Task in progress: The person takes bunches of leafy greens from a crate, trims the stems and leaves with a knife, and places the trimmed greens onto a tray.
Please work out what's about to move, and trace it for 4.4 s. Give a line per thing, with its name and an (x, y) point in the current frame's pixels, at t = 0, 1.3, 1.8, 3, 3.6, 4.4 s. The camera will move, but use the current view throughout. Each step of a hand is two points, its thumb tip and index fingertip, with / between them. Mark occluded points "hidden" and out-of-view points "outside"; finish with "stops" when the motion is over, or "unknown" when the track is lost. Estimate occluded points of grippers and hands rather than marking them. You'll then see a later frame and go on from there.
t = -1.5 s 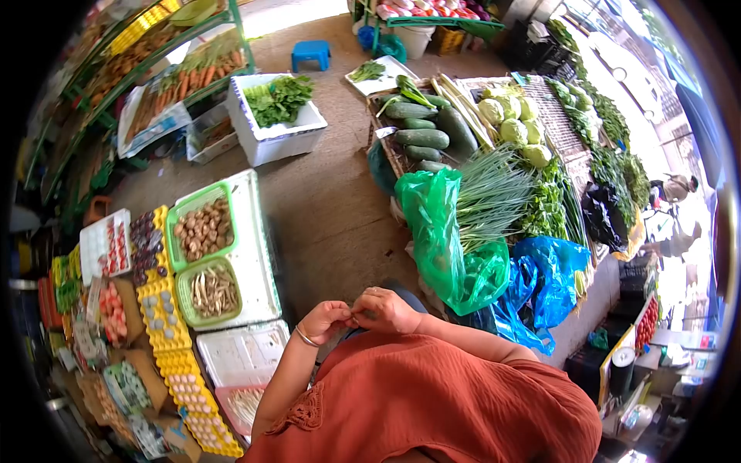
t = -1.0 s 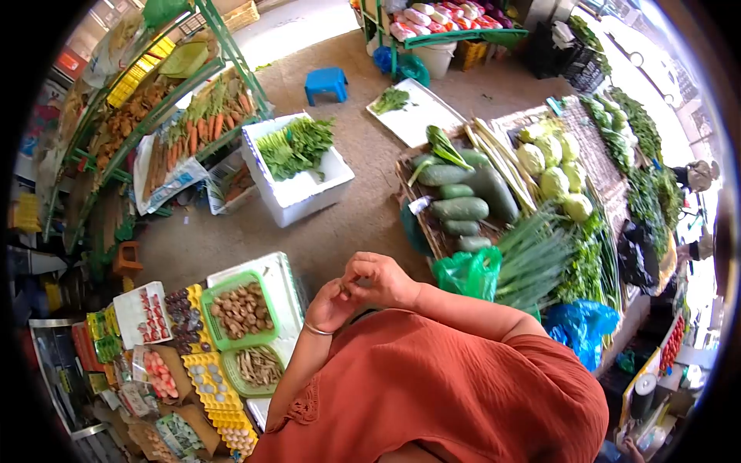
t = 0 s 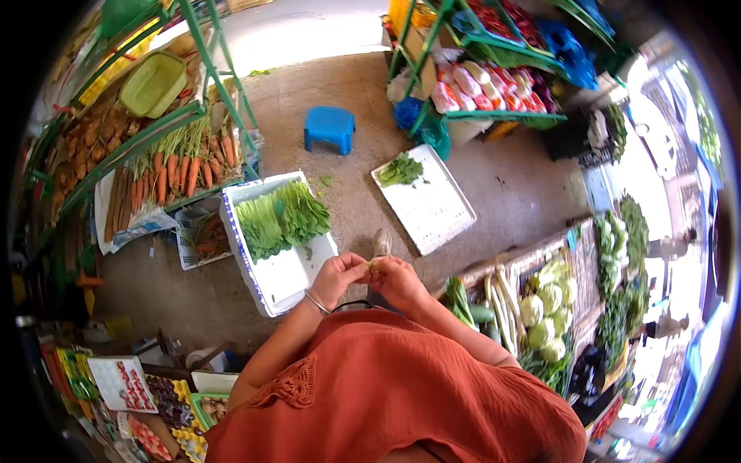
left hand: (364, 266)/(367, 266) (281, 158)/(287, 164) (259, 198)/(273, 205) (328, 136)/(331, 139) (359, 132)/(362, 136) (325, 149)/(328, 150)
right hand: (377, 261)/(373, 265) (315, 152)/(303, 155) (283, 168)/(277, 181) (324, 135)/(324, 149) (349, 142)/(352, 152) (319, 150)/(319, 155)

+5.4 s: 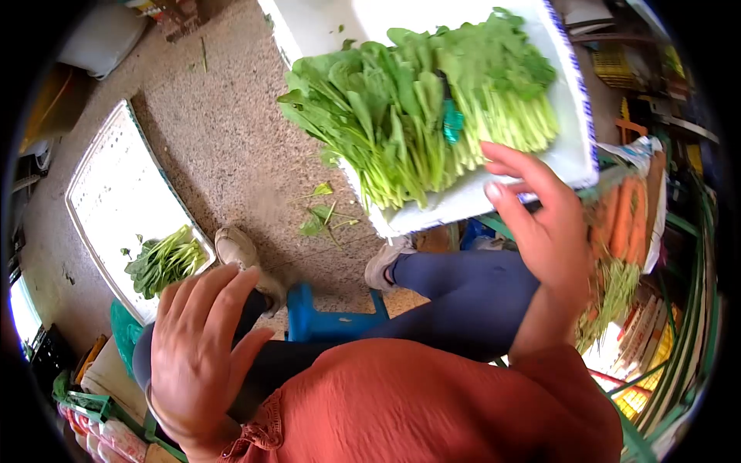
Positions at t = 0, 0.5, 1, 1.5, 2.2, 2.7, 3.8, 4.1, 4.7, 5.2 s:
small knife with green handle: (449, 111) (449, 111) (487, 122) (466, 175) (410, 289) (380, 263) (433, 199) (451, 197) (485, 193) (485, 188)
single leafy green stalk: hidden hidden hidden hidden (383, 305) (325, 283) (310, 243) (291, 244) (349, 204) (352, 207)
left hand: (256, 328)/(239, 274) (315, 308)/(310, 268) (297, 283)/(288, 248) (303, 275)/(301, 237) (377, 322)/(392, 316) (334, 264)/(337, 256) (323, 222)/(324, 224) (319, 204)/(308, 201) (381, 165)/(374, 154) (386, 165)/(377, 155)
right hand: (495, 184)/(493, 141) (474, 112)/(470, 113) (477, 130)/(484, 134) (444, 159)/(457, 160) (382, 269)/(376, 281) (360, 273)/(354, 248) (402, 196)/(433, 184) (396, 189)/(426, 175) (464, 154)/(469, 160) (465, 148)/(465, 151)

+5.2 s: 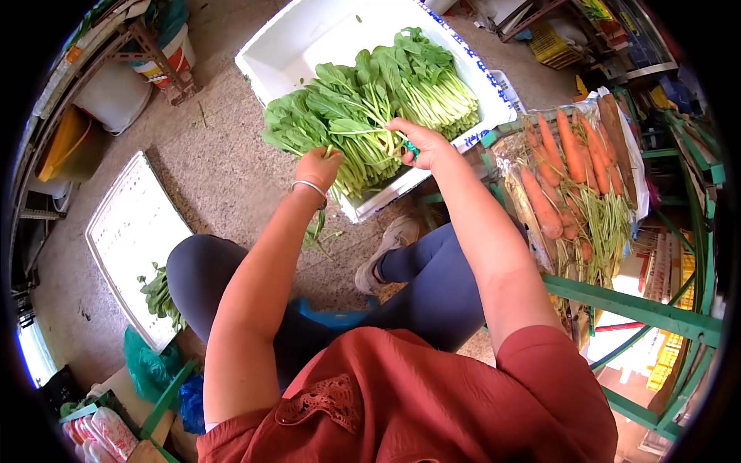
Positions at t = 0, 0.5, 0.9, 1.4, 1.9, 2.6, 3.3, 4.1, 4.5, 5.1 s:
small knife with green handle: (409, 145) (374, 131) (381, 122) (378, 130) (383, 115) (228, 92) (238, 128) (227, 145) (222, 144) (259, 114)
bunch of leafy greens: (353, 125) (339, 125) (335, 129) (317, 123) (273, 96) (188, 147) (147, 170) (149, 166) (140, 168) (166, 149)
single leafy green stalk: (322, 197) (346, 202) (346, 201) (335, 191) (306, 182) (241, 231) (212, 201) (219, 200) (221, 201) (224, 204)
left hand: (340, 157)/(334, 155) (311, 124)/(358, 148) (356, 139)/(362, 149) (342, 139)/(349, 143) (286, 119)/(305, 108) (238, 174)/(238, 151) (169, 152)/(168, 136) (175, 147)/(174, 134) (184, 145)/(186, 138) (162, 152)/(210, 135)
right hand: (385, 122)/(390, 128) (366, 148)/(371, 151) (373, 144)/(375, 137) (373, 142)/(367, 139) (369, 121)/(368, 127) (208, 123)/(218, 115) (213, 148)/(216, 147) (198, 184)/(216, 146) (184, 174)/(198, 149) (221, 127)/(228, 128)

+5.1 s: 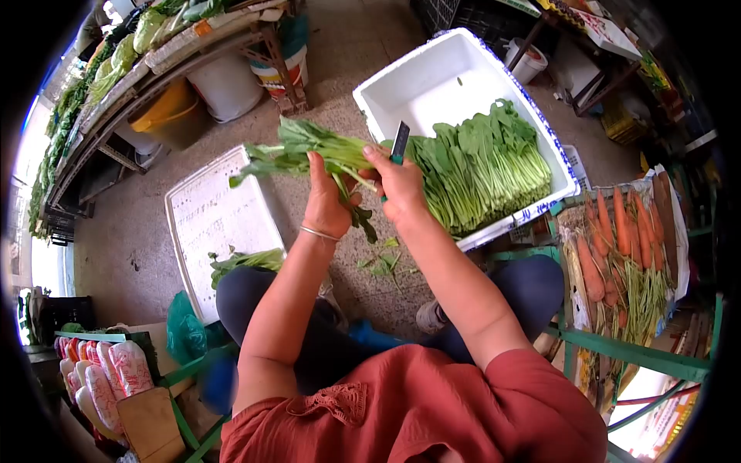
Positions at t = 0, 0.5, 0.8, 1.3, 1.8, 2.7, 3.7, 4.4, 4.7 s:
small knife with green handle: (397, 150) (403, 146) (406, 150) (416, 150) (395, 189) (383, 174) (369, 187) (373, 195) (382, 182)
bunch of leafy greens: (315, 150) (331, 150) (334, 157) (366, 182) (365, 247) (358, 216) (334, 224) (334, 233) (331, 234)
single leafy green stalk: (354, 210) (356, 217) (362, 221) (360, 239) hidden hidden hidden hidden hidden
left hand: (316, 151)/(354, 153) (357, 169)/(354, 170) (366, 173)/(359, 174) (391, 227)/(396, 244) (396, 251)/(385, 197) (361, 200)/(362, 188) (356, 209)/(353, 199) (359, 218)/(357, 209) (354, 215)/(352, 207)
right hand: (367, 151)/(368, 153) (374, 152)/(376, 149) (375, 154)/(379, 148) (396, 165)/(400, 161) (378, 217)/(380, 207) (394, 180)/(372, 175) (370, 191)/(356, 171) (376, 202)/(365, 184) (389, 194)/(378, 181)

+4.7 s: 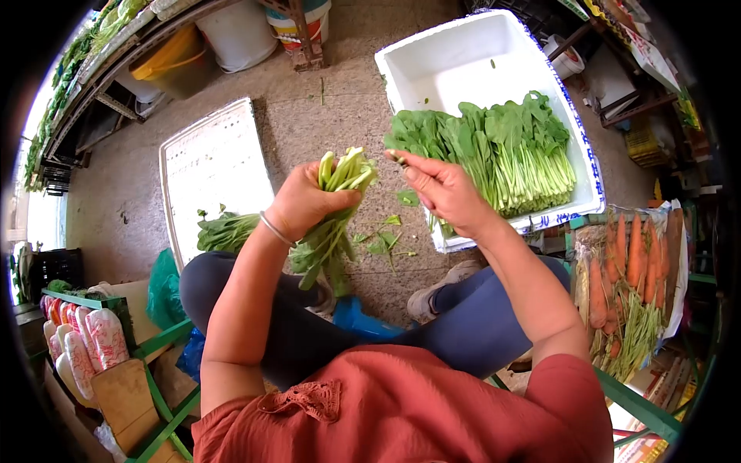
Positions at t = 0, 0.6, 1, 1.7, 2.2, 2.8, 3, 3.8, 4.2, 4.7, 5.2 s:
small knife with green handle: (399, 161) (389, 164) (380, 187) (376, 185) (371, 189) (406, 161) (394, 167) (422, 155) (416, 161) (419, 164) (457, 149)
bunch of leafy greens: (330, 214) (333, 199) (311, 188) (307, 203) (331, 219) (351, 231) (358, 247) (372, 240) (375, 245) (370, 246) (178, 182)
left hand: (360, 195)/(358, 185) (358, 201)/(352, 187) (353, 193)/(353, 174) (350, 198)/(346, 186) (362, 201)/(351, 196) (382, 199)/(379, 191) (391, 214)/(389, 204) (376, 170)/(371, 181) (365, 163)/(369, 178) (411, 243)/(397, 156) (234, 132)/(216, 101)
right hand: (406, 177)/(395, 158) (395, 176)/(385, 172) (379, 196)/(365, 162) (381, 199)/(374, 176) (370, 201)/(361, 163) (386, 171)/(379, 155) (364, 189)/(367, 175) (391, 170)/(388, 164) (386, 186)/(387, 179) (388, 184)/(395, 181) (432, 150)/(431, 146)

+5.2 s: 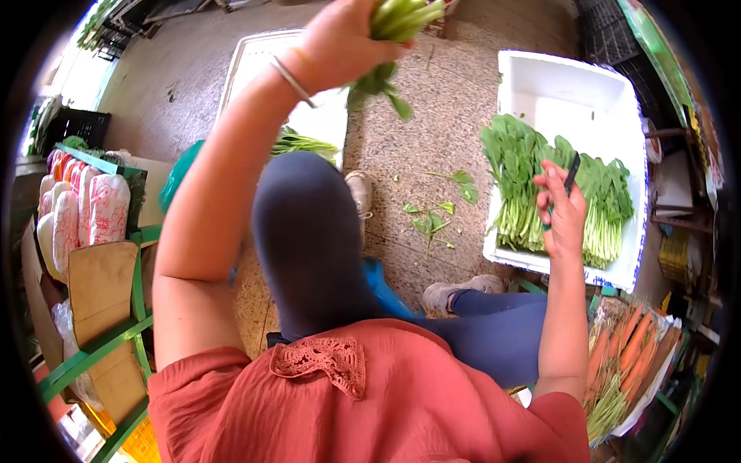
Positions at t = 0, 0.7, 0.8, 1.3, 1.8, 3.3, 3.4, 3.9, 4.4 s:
small knife with green handle: (568, 181) (526, 189) (541, 194) (597, 214) hidden (642, 250) (631, 245) (583, 206) (542, 178)
bunch of leafy greens: (388, 46) (283, 153) (287, 153) (292, 148) (337, 143) stops
bunch of leafy greens: hidden hidden hidden hidden (567, 212) (613, 176) (582, 197) (500, 235) (486, 195)
left hand: (403, 46)/(398, 6) (311, 160)/(324, 142) (311, 163)/(320, 144) (313, 154)/(332, 135) (445, 124)/(457, 97) (534, 160)/(535, 148) (544, 128)/(537, 116) (529, 170)/(531, 234) (508, 136)/(517, 183)
right hand: (551, 170)/(544, 164) (504, 191)/(506, 184) (503, 191)/(506, 182) (589, 213)/(585, 209) (532, 230)/(559, 233) (626, 238)/(624, 224) (608, 246)/(608, 223) (553, 224)/(556, 193) (513, 189)/(512, 190)

